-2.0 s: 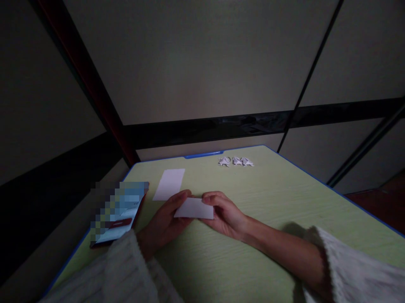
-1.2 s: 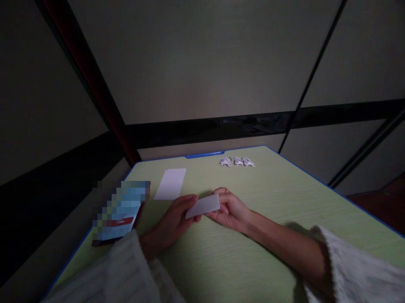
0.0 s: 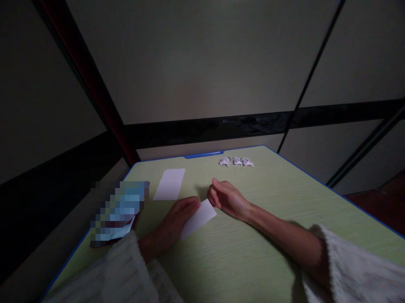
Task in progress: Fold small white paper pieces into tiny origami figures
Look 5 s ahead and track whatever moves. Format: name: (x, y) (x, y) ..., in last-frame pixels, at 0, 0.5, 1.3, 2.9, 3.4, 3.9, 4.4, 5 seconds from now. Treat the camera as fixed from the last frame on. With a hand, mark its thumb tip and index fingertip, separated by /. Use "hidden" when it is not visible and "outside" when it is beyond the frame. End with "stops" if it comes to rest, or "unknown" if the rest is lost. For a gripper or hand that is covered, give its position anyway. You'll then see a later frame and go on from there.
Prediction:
white paper sheet: (199, 218) (201, 216) (202, 211) (204, 224) (188, 200) (200, 205) (202, 219) (206, 201)
right hand: (211, 182)/(219, 203) (205, 195)/(207, 207) (210, 191)/(214, 205) (203, 217)/(210, 227) (207, 197)/(221, 212) (206, 196)/(213, 209) (205, 201)/(216, 212) (211, 188)/(216, 201)

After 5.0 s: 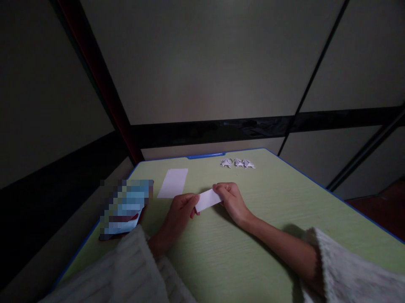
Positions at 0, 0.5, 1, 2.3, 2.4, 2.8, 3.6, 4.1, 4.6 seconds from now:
white paper sheet: (208, 199) (209, 195) (210, 192) (210, 196) (209, 197) (203, 194) (211, 202) (207, 211) (207, 208)
left hand: (199, 196)/(197, 213) (199, 195)/(197, 212) (204, 199)/(208, 207) (209, 204)/(207, 200) (207, 202)/(207, 200) (202, 195)/(197, 190) (211, 212)/(208, 209) (214, 217)/(214, 221) (211, 214)/(217, 207)
right hand: (213, 187)/(218, 199) (219, 177)/(221, 193) (209, 195)/(203, 186) (207, 201)/(205, 201) (207, 201)/(206, 201) (208, 198)/(207, 200) (206, 198)/(209, 210) (205, 206)/(210, 213) (205, 204)/(205, 208)

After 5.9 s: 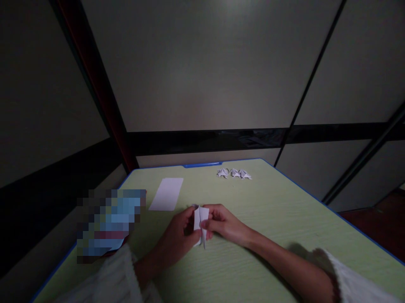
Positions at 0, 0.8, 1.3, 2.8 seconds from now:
white paper sheet: (201, 225) (187, 205) (186, 209) (201, 215)
left hand: (204, 230)/(205, 222) (174, 195)/(173, 202) unknown
right hand: (200, 226)/(200, 226) (205, 214)/(209, 223) (202, 220)/(204, 222) (207, 202)/(207, 211)

